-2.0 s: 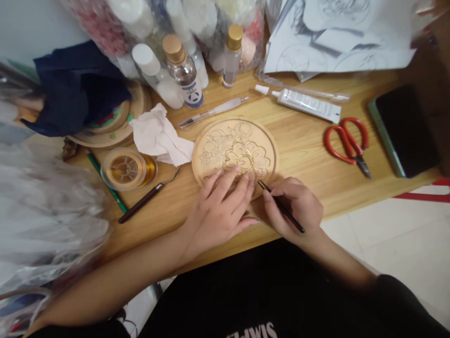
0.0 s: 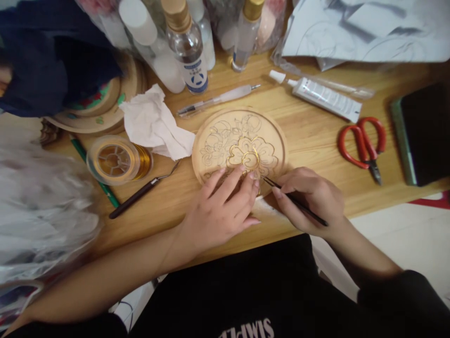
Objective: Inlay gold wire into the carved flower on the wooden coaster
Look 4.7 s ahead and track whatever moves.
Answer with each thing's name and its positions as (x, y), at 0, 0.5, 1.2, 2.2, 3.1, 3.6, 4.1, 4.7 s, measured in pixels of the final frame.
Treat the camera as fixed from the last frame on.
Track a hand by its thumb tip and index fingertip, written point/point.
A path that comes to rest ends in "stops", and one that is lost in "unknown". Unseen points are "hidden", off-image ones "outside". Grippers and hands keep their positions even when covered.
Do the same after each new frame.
black tweezers: (295, 201) (291, 203) (332, 202) (314, 205) (328, 204) (333, 208) stops
thin gold wire strand: (256, 158) (250, 156) (253, 162) (249, 165) stops
left hand: (260, 216)/(257, 183) (260, 217)/(258, 184) (258, 215)/(256, 186) (254, 199)/(250, 199) unknown
right hand: (273, 195)/(279, 195) (273, 196)/(272, 200) (304, 189)/(321, 184) (296, 201)/(287, 189) (307, 205)/(302, 192) (313, 208)/(302, 191) (320, 210)/(305, 192) (322, 211)/(307, 191)

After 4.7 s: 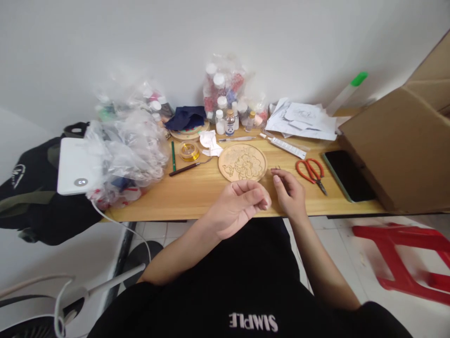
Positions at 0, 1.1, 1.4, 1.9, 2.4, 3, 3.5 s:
left hand: (269, 189)/(260, 199) (264, 180)/(257, 192) (262, 181)/(263, 188) (273, 198)/(263, 193) (211, 209)/(203, 209) (178, 233)/(178, 234) (187, 216)/(183, 212)

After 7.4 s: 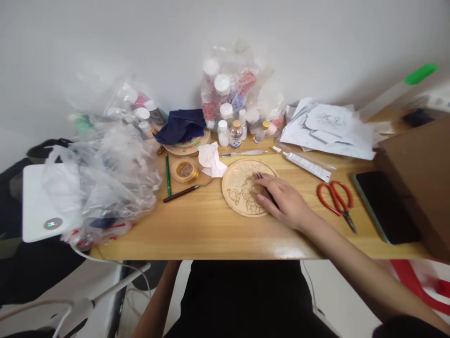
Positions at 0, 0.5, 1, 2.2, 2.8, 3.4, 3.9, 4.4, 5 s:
black tweezers: (267, 191) (265, 192) (273, 185) (303, 188) (269, 191) stops
right hand: (259, 197)/(253, 184) (254, 198)/(251, 183) (262, 187)/(259, 176) (296, 197)/(292, 182) (263, 191)/(259, 188) (264, 191)/(260, 186) stops

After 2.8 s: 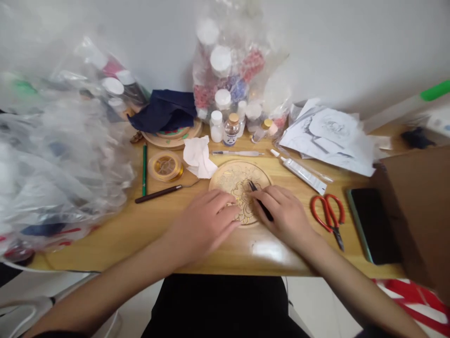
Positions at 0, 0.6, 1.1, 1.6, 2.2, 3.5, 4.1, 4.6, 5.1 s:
black tweezers: (261, 201) (261, 200) (260, 200) (262, 199) (260, 197) (253, 195) (287, 179) (295, 185) (303, 192)
thin gold wire strand: (243, 191) (242, 188) (239, 184) (241, 183) (241, 183) (243, 181) (248, 188) (248, 189) (249, 194)
left hand: (239, 219)/(237, 217) (243, 208)/(242, 198) (239, 206)/(242, 197) (238, 208)/(242, 197) (246, 218)/(244, 191) (251, 229)/(244, 191) (245, 220)/(245, 195) (246, 228)/(246, 206) (246, 240)/(250, 215)
right hand: (254, 201)/(251, 197) (256, 200)/(251, 194) (255, 201)/(251, 193) (258, 201)/(252, 193) (256, 201)/(249, 191) (249, 197)/(245, 182) (282, 178)/(277, 164) (282, 176)/(282, 172) (284, 189)/(284, 177)

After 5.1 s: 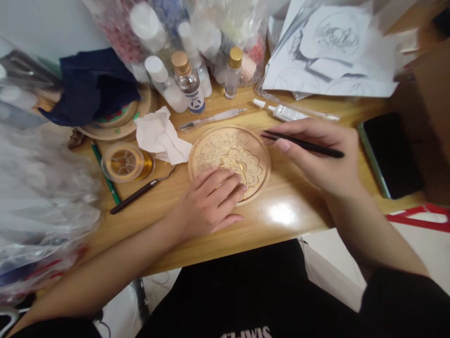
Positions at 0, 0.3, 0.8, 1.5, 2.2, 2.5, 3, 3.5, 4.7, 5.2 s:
black tweezers: (304, 145) (303, 181) (280, 179) (273, 174) (270, 177) (273, 185) (269, 184) (266, 179) (266, 205) (283, 211)
thin gold wire strand: (240, 165) (241, 167) (238, 164) (238, 165) (236, 155) (247, 143) (246, 143) (247, 141) (277, 165) (302, 176)
left hand: (245, 219)/(245, 190) (245, 226)/(241, 197) (249, 225)/(245, 187) (249, 228)/(246, 186) (250, 231)/(245, 187) (250, 232)/(245, 188) (247, 228)/(244, 187) (246, 226)/(244, 186) (245, 225)/(244, 186) (246, 222)/(248, 188)
right hand: (277, 148)/(274, 131) (281, 190)/(267, 178) (266, 189)/(249, 187) (262, 184)/(245, 183) (257, 186)/(240, 186) (258, 190)/(242, 186) (258, 190)/(239, 187) (253, 190)/(239, 189) (248, 194)/(244, 190) (263, 202)/(264, 184)

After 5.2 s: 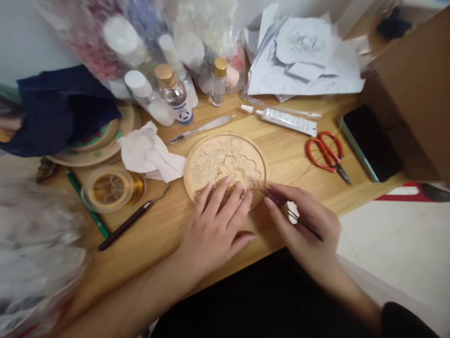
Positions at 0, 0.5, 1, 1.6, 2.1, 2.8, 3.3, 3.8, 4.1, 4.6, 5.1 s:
black tweezers: (292, 213) (277, 207) (277, 209) (309, 225) (296, 220) (281, 212) (272, 210) (276, 209) (283, 205) stops
thin gold wire strand: (302, 175) (304, 167) (306, 169) (308, 173) (306, 177) (302, 176) (295, 169) (279, 149) stops
left hand: (254, 230)/(250, 194) (255, 229)/(248, 193) (255, 230)/(248, 192) (251, 226)/(253, 197) (268, 233)/(248, 188) (264, 226)/(250, 187) (261, 225)/(252, 188) (269, 231)/(250, 188) stops
right hand: (269, 206)/(268, 188) (260, 203)/(251, 189) (258, 202)/(252, 191) (283, 213)/(286, 205) (273, 207)/(272, 198) (259, 199)/(261, 188) (252, 195)/(251, 185) (254, 200)/(251, 187) (258, 196)/(258, 184) stops

